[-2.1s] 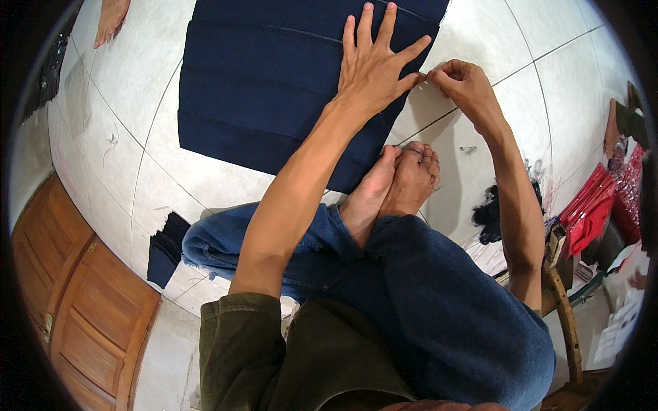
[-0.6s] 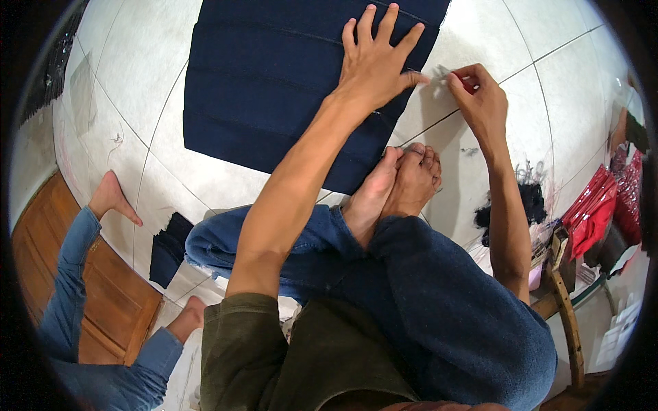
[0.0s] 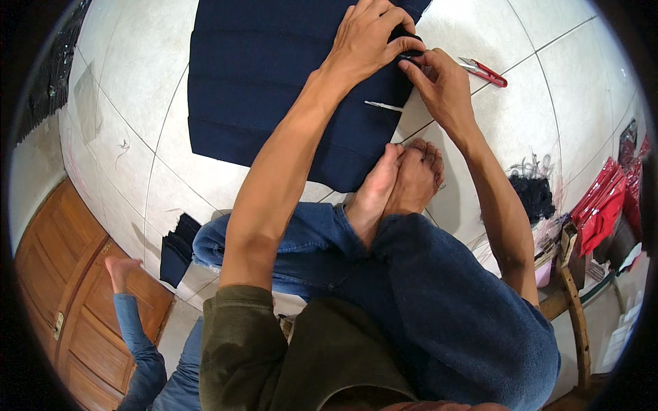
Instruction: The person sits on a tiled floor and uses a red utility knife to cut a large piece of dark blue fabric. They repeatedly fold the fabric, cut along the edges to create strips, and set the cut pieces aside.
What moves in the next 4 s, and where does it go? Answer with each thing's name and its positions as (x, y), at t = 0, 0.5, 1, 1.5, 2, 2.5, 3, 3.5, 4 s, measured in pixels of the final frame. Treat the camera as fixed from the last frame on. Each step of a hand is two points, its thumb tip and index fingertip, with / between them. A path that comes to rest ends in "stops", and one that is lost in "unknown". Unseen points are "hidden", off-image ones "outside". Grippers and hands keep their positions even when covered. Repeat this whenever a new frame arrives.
right hand: (404, 68)/(414, 62) (415, 59)/(416, 60) (460, 62)/(459, 67) (429, 45)/(430, 46) (425, 46)/(425, 47) (450, 52)/(457, 51) (427, 40)/(426, 42) (411, 59)/(415, 59) (429, 51)/(422, 53)

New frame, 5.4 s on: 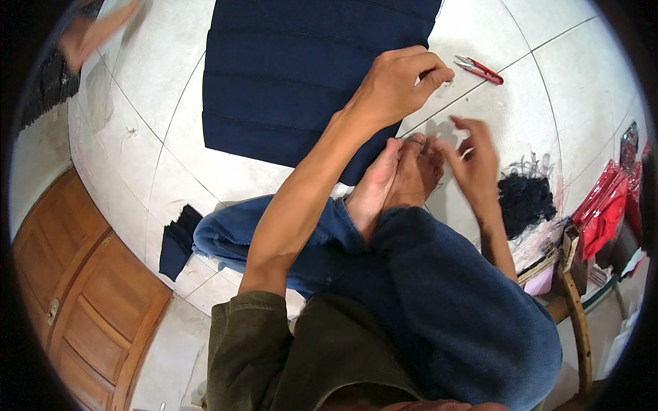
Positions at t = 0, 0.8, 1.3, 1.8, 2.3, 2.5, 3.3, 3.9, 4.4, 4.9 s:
large navy fabric panel: (314, 72) (305, 48) (338, 7) (325, 32) (308, 24) (326, 10) (317, 19) (325, 19) (305, 47) (304, 25)
small bundle of dark thread: hidden (379, 57) (377, 100) (566, 172) (473, 86) (432, 62) (403, 94) (408, 113) (412, 127) (455, 140)
left hand: (448, 79)/(443, 77) (388, 79)/(382, 82) (319, 13)/(258, 44) (294, 35)/(246, 38) (349, 34)/(280, 50) (343, 28)/(277, 34) (311, 31)/(256, 40) (305, 41)/(251, 42) (269, 77)/(228, 95) (255, 66)/(227, 86)
right hand: (444, 138)/(454, 123) (388, 69)/(384, 39) (373, 96)/(368, 111) (567, 163)/(555, 168) (435, 156)/(425, 172) (406, 93)/(420, 77) (370, 113)/(394, 107) (440, 193)/(462, 204) (386, 150)/(401, 130) (421, 187)/(429, 192)

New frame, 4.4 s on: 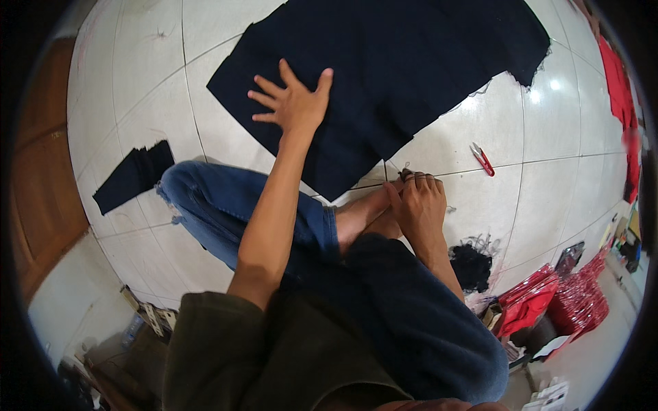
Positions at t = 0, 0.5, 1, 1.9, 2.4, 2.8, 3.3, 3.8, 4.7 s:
large navy fabric panel: (375, 72) (382, 55) (393, 41) (397, 35) (399, 32) (407, 43) (409, 42) (398, 48) (375, 60)
small bundle of dark thread: (416, 177) (440, 201) (457, 221) (477, 234) (385, 131) (446, 223) (393, 136) (449, 216) (435, 204)
left hand: (327, 74)/(279, 64) (319, 56)/(281, 55) (296, 55)/(265, 42) unknown
right hand: (388, 185)/(406, 175) (401, 226)/(400, 234) (435, 222)/(447, 231) (450, 236)/(463, 235) (363, 158)/(382, 155) (431, 224)/(444, 236) (376, 172)/(385, 172) (431, 219)/(443, 231) (419, 202)/(431, 213)

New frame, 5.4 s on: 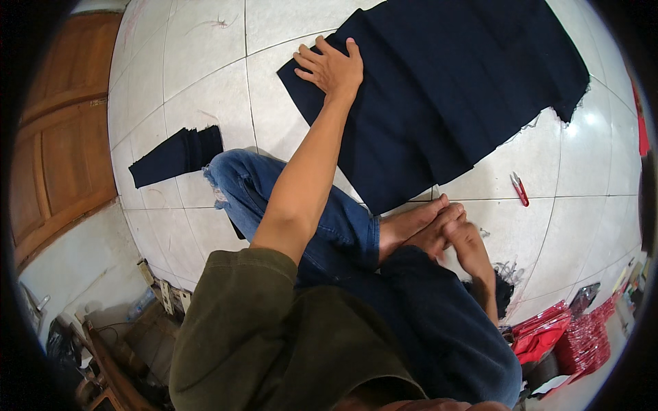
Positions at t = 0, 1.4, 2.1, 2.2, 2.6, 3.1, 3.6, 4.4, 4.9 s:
large navy fabric panel: (437, 82) (450, 68) (449, 78) (444, 80) (427, 87) (430, 88) (442, 99) stops
small bundle of dark thread: hidden (464, 175) (489, 255) (493, 265) (509, 286) hidden hidden (495, 269) (481, 259)
left hand: (352, 43)/(318, 37) (334, 42)/(303, 34) (334, 40)/(303, 33) (334, 40)/(302, 32) (334, 37)/(301, 32) (379, 53)/(350, 31) (478, 130)/(487, 122) (497, 257)/(495, 253) (471, 249)/(479, 245)
right hand: (445, 226)/(446, 234) (431, 181)/(439, 186) (472, 250)/(482, 265) (477, 262)/(487, 276) (499, 282)/(504, 300) (522, 307)/(520, 314) (525, 342)/(521, 345) (503, 298)/(501, 289) (538, 328)/(551, 323)

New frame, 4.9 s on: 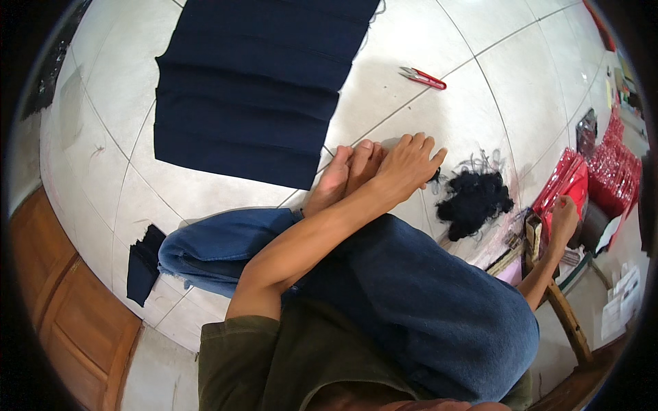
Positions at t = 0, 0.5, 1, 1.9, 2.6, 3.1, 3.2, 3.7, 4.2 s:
large navy fabric panel: (257, 77) (257, 73) (270, 51) (278, 62) (273, 60) (266, 66) (266, 66) (264, 70) (269, 76)
long navy fabric strip: hidden (224, 141) (222, 150) (215, 160) stops
left hand: (422, 170)/(428, 160) (278, 128)/(266, 100) (291, 114)/(290, 92) (209, 50)/(182, 42) (351, 82)/(353, 72) (358, 76)/(351, 67) (358, 76)/(351, 67) (360, 78)/(353, 68) (368, 90)/(362, 81)
right hand: (556, 198)/(567, 184) (370, 78)/(346, 58) (375, 85)/(356, 67) (348, 94)/(374, 118) (353, 106)/(363, 104) (365, 100)/(369, 96) (366, 87)/(368, 87) (371, 89)/(369, 95) (364, 118)/(370, 119)

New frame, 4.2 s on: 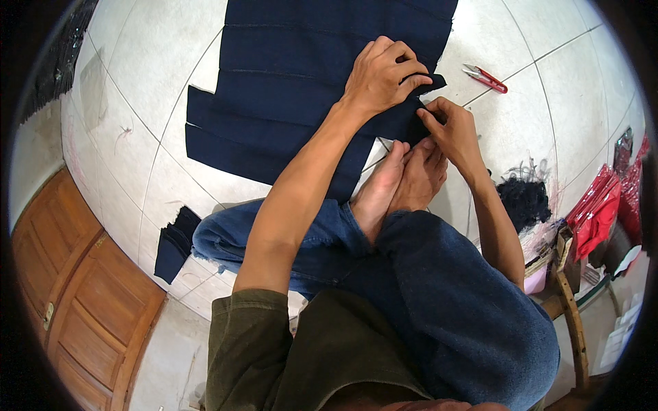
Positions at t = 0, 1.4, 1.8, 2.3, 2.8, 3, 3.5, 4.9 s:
large navy fabric panel: (324, 60) (335, 54) (335, 57) (336, 55) (336, 57) (336, 61) (340, 50) (410, 59)
left hand: (429, 83)/(423, 72) (355, 123)/(349, 93) (354, 127)/(349, 94) (354, 126)/(348, 94) (359, 132)/(373, 103) (358, 135)/(375, 104) (254, 79)/(225, 70) (362, 7)/outside
right hand: (421, 112)/(427, 113) (442, 122)/(452, 128) (443, 119)/(451, 126) (443, 119)/(455, 127) (424, 115)/(416, 90) (425, 107)/(402, 73) (426, 111)/(406, 77) (407, 32)/(403, 32)

